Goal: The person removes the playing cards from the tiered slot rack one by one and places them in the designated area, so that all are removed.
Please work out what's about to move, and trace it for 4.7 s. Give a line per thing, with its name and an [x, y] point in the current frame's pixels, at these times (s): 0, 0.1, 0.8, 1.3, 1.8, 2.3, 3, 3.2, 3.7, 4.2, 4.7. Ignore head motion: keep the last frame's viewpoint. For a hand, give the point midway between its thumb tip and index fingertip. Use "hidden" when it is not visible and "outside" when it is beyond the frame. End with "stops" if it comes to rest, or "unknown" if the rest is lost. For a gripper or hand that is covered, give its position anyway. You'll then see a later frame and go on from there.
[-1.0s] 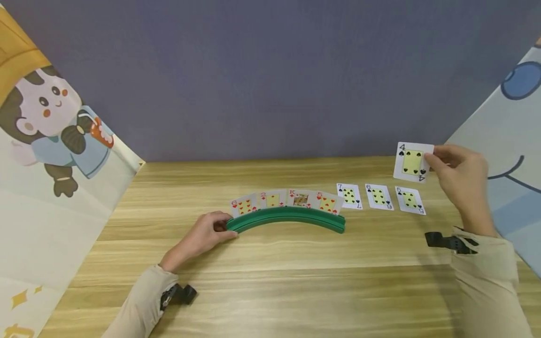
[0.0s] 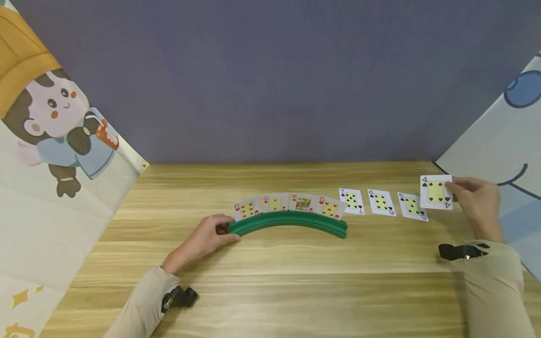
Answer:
four of spades playing card: [436, 192] [440, 195] [442, 211] stops
five of hearts playing card: [330, 210] [330, 210] [330, 210] [330, 210] [330, 210] [330, 210] [330, 210] [330, 210] [330, 210] [330, 209] [341, 206]
right hand: [453, 184] [457, 187] [463, 206] [462, 209] [463, 210] [463, 199] [429, 178] [406, 178] [357, 189] [340, 207] [353, 208]

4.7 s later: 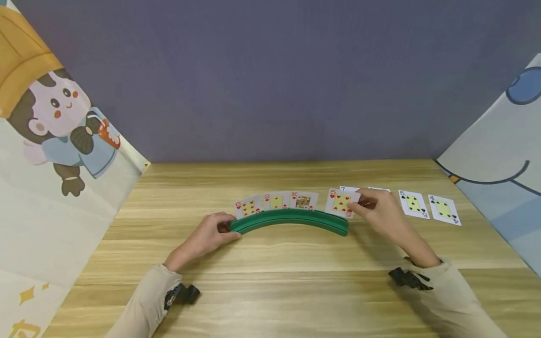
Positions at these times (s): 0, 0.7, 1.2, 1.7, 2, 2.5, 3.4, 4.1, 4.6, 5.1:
five of hearts playing card: [341, 204] [359, 206] [364, 219] [360, 230] [361, 230] [361, 231] [359, 235] stops
right hand: [354, 206] [371, 207] [377, 222] [373, 233] [374, 234] [373, 234] [366, 220] [328, 199] [317, 207] [316, 208]

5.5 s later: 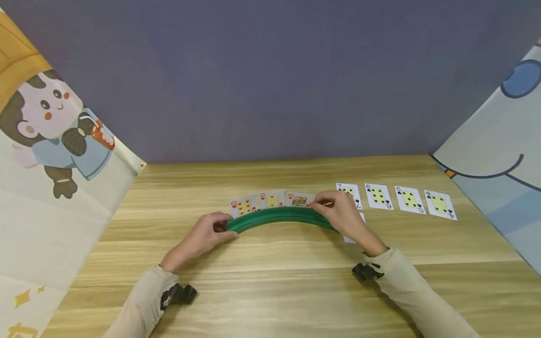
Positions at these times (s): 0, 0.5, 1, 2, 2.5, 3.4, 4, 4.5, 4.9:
king of diamonds playing card: [299, 201] [309, 200] [329, 209] [371, 210] [385, 221] [385, 235] stops
right hand: [313, 206] [322, 206] [343, 217] [389, 217] [403, 223] [404, 239] [405, 241] [399, 230] [383, 222]

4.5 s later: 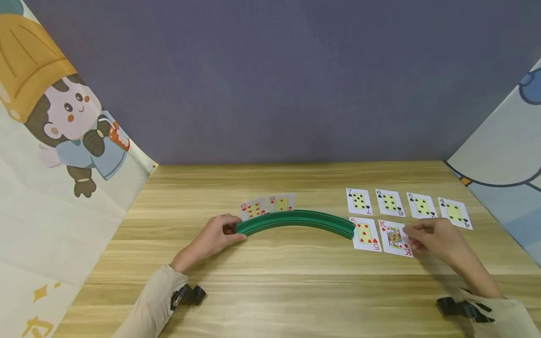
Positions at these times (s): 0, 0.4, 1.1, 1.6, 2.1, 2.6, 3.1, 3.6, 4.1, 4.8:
two of diamonds playing card: [281, 205] [281, 205] [281, 205] [282, 205] [285, 203] [285, 204] [286, 200] [300, 202] [330, 208] [379, 208]
right hand: [409, 233] [393, 225] [319, 204] [293, 206] [295, 207] [296, 209] [297, 206] [312, 209] [345, 215] [396, 214]

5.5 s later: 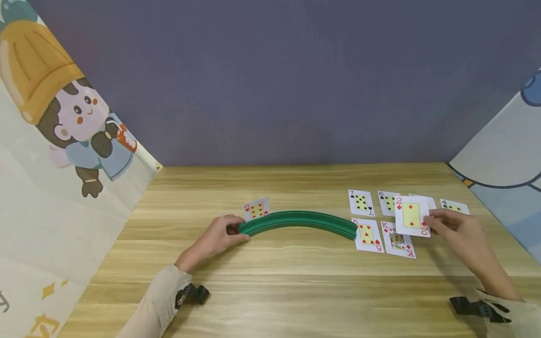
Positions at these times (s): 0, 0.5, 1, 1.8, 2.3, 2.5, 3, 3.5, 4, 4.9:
two of diamonds playing card: [412, 215] [419, 225] [428, 237] [436, 245] [434, 246] [435, 246] [435, 247] [432, 244] stops
right hand: [433, 217] [436, 226] [446, 236] [454, 250] stops

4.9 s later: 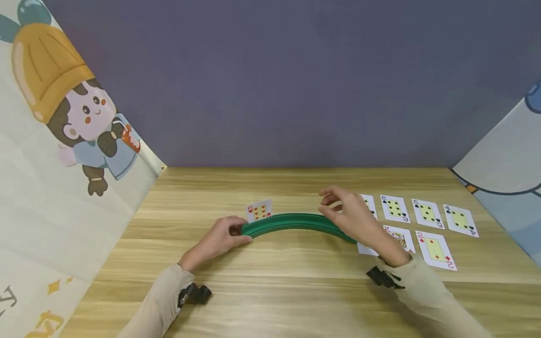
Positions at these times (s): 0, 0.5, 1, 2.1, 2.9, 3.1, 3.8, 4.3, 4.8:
six of hearts playing card: [260, 212] [260, 212] [261, 215] [267, 208] [278, 206] [289, 205] [318, 212] [347, 217] [381, 219]
right hand: [322, 203] [277, 200] [267, 215] [275, 209] [284, 202] [295, 202] [327, 210] [360, 218] [396, 220]

